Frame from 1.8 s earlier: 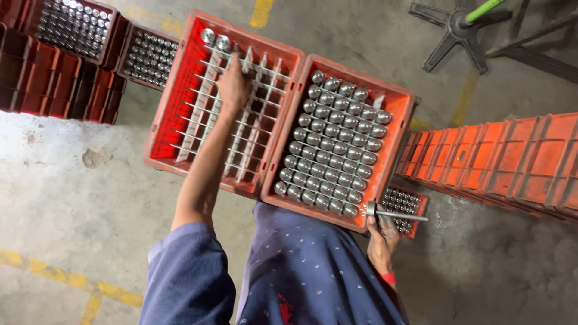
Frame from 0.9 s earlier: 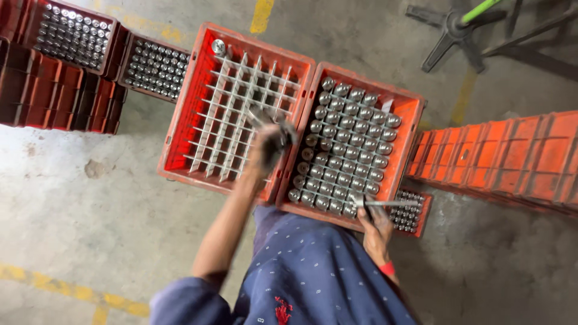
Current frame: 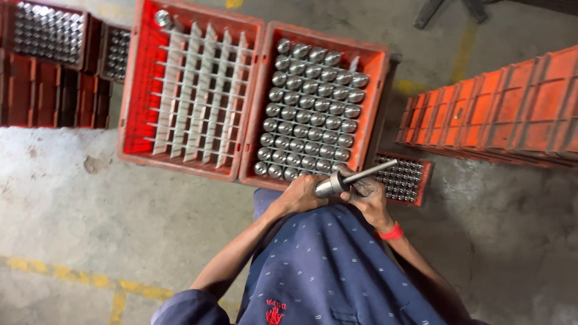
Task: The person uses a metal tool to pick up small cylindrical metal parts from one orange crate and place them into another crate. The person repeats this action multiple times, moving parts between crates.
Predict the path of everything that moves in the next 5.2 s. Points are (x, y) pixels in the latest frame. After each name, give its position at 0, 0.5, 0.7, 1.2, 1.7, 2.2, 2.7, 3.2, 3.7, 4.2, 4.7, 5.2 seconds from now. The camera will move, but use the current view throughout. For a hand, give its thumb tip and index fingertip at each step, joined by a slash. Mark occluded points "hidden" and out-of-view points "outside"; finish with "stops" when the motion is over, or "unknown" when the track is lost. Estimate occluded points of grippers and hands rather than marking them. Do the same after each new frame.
metal pin gauge tool with rod handle: (356, 176) (405, 176) (392, 177) (374, 177) (360, 178) (330, 153) (338, 176) (417, 168) (405, 187) (361, 202) (298, 191) (391, 207)
orange crate of metal parts: (314, 107) (314, 107) (314, 107) (314, 107) (314, 107) (314, 107) (314, 107) (314, 107) (314, 107) (314, 107) (314, 111) (346, 148)
shiny metal cylinder: (325, 188) (346, 57) (348, 60) (347, 60) (347, 60) (347, 60) (347, 60) (347, 60) (347, 60) (347, 60) (347, 60) hidden
shiny metal cylinder: (163, 18) (163, 18) (163, 18) (163, 18) (167, 20) (274, 141) (308, 184) (346, 93) (359, 62) (359, 62) (359, 62) hidden
left hand: (325, 201)/(329, 186) (337, 60)/(347, 41) (338, 66)/(359, 43) (195, 41)/(186, 24) (184, 15)/outside (283, 150)/(280, 141) (312, 191)/(312, 174) (339, 105)/(344, 79) (339, 96)/(344, 77) (287, 198)/(279, 173) (257, 173)/(263, 166) (345, 238)/(350, 219)
right hand: (342, 195)/(344, 170) (386, 182)/(395, 168) (374, 184)/(383, 170) (356, 184)/(364, 169) (342, 187)/(350, 172) (313, 169)/(320, 148) (323, 193)/(327, 168) (395, 173)/(408, 159) (406, 191)/(399, 179) (348, 192)/(349, 207) (294, 162)/(283, 171) (369, 197)/(360, 203)

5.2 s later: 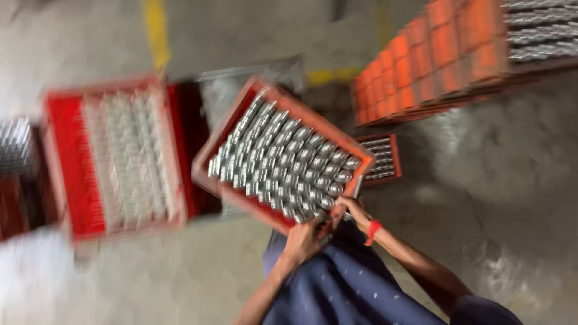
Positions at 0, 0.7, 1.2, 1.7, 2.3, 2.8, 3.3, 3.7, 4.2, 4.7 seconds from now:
metal pin gauge tool with rod handle: (356, 191) hidden hidden hidden outside outside outside (522, 125) (275, 213) (241, 185)
orange crate of metal parts: (284, 155) (308, 165) (341, 149) (492, 32) outside outside outside outside hidden hidden
left hand: (326, 237)/(324, 218) (260, 168)/(265, 178) (273, 156)/(278, 161) (404, 61)/(391, 51) (500, 20)/(476, 21) (517, 19)/(487, 20) (520, 13)/(481, 25) (294, 162)/(300, 159) (223, 215)/(234, 188) (187, 235)/(173, 232)
right hand: (332, 190)/(329, 199) (353, 184)/(365, 184) (385, 142)/(396, 142) outside outside outside outside (505, 109)/(488, 111) (269, 212)/(275, 212) (213, 169)/(223, 179)

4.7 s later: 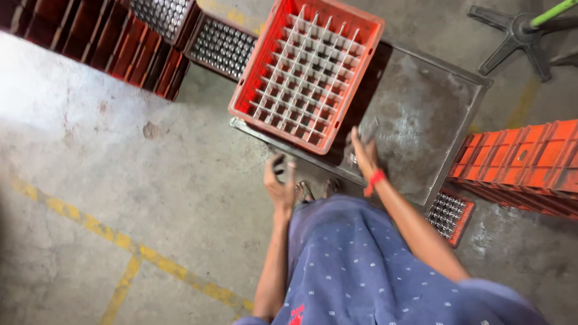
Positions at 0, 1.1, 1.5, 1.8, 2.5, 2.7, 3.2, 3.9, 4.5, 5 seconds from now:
metal pin gauge tool with rod handle: (359, 155) (454, 174) (454, 172) (456, 174) (281, 185) (246, 185) (237, 142) (231, 91) (262, 71) hidden
orange crate with white dividers: (307, 72) (418, 124) (421, 123) (421, 123) (415, 127) stops
brownish-red crate of metal parts: (222, 47) (222, 47) (222, 47) (222, 47) (222, 47) (222, 47) (222, 47) (222, 47) (226, 54) (223, 72)
left hand: (294, 165)/(282, 155) (344, 156)/(338, 136) (345, 156)/(339, 135) (345, 155)/(330, 134) (197, 213)/(202, 219) (186, 218)/(193, 222) (175, 141)/(183, 146) (180, 109)/(176, 112) (190, 130)/(188, 117) (187, 131)/(181, 124)
right hand: (349, 126)/(345, 140) (434, 170)/(440, 175) (437, 169)/(440, 176) (449, 162)/(450, 170) (272, 186)/(276, 181) (239, 188)/(244, 183) (225, 135)/(224, 142) (226, 70)/(227, 85) (250, 66)/(257, 72) (235, 104)/(237, 109)

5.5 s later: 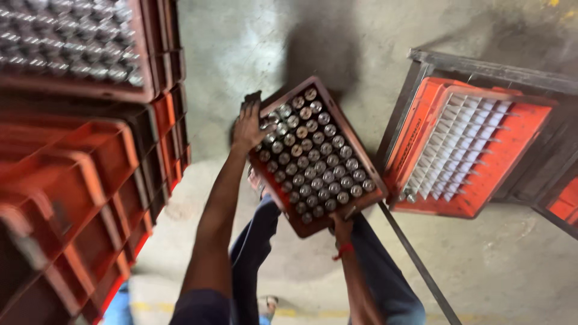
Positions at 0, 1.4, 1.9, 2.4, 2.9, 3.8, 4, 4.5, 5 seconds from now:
brownish-red crate of metal parts: (312, 156) outside hidden outside outside outside outside outside outside
left hand: (287, 122)/(261, 90) outside/(454, 322) outside outside outside outside outside outside outside
right hand: (325, 196)/(330, 199) outside outside outside outside outside outside outside outside

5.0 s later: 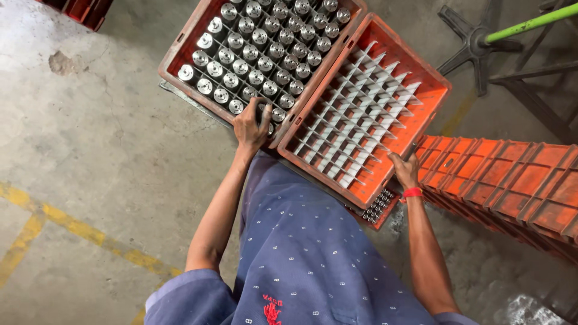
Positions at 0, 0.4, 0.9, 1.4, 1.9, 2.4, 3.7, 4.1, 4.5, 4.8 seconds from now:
metal pin gauge tool with rod handle: (406, 157) (403, 154) (399, 154) (412, 167) (339, 166) (324, 174) (360, 183) (360, 166) (343, 167) (341, 166)
brownish-red crate of metal parts: (262, 56) (259, 42) (261, 38) (268, 46) stops
shiny metal cylinder: (267, 128) (267, 128) (267, 128) (267, 128) (266, 133) (274, 121) (341, 187) (313, 165) (293, 149) (293, 149)
left hand: (269, 105)/(265, 102) (266, 100)/(260, 100) (263, 98)/(258, 100) (255, 120)/(261, 108) (265, 128)/(272, 129) (266, 145)/(279, 125) (332, 197)/(334, 179) (279, 158)/(284, 148) (274, 150)/(282, 145) (256, 121)/(267, 109)
right hand: (387, 148)/(392, 145) (384, 146)/(388, 143) (384, 146)/(386, 150) (434, 159)/(416, 157) (336, 169)/(325, 154) (308, 175)/(313, 159) (345, 197)/(348, 171) (345, 169)/(349, 157) (330, 170)/(335, 158) (326, 169)/(332, 158)

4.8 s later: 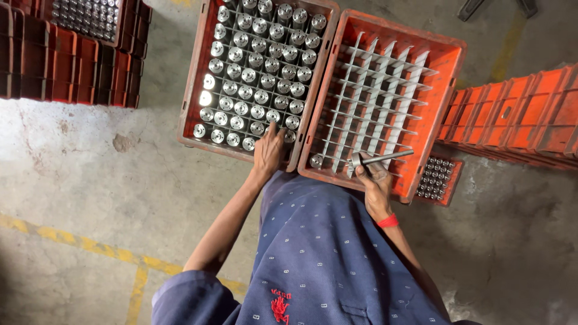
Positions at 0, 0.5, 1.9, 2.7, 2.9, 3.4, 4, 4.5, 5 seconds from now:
metal pin gauge tool with rod handle: (372, 160) (380, 160) (400, 159) (372, 165) (375, 159) (397, 166) (390, 159) (390, 161) (384, 162)
shiny metal cylinder: (289, 136) (309, 135) (325, 164) (330, 164) stops
shiny metal cylinder: (293, 122) (293, 122) (293, 122) (288, 126) (322, 137) (358, 176) (359, 176) (345, 169) (345, 169)
left hand: (277, 141)/(283, 127) (324, 142)/(315, 135) (315, 167)/(324, 161) (301, 132)/(289, 116) (334, 147)/(324, 133) (362, 182)/(356, 171) (364, 186)/(353, 169) (314, 158)/(321, 150) (294, 115)/(289, 97)
right hand: (357, 167)/(361, 153) (365, 171)/(368, 153) (386, 168)/(386, 152) (356, 172)/(361, 155) (360, 169)/(363, 152) (380, 178)/(382, 158) (379, 170)/(378, 153) (375, 167)/(377, 153) (368, 170)/(370, 156)

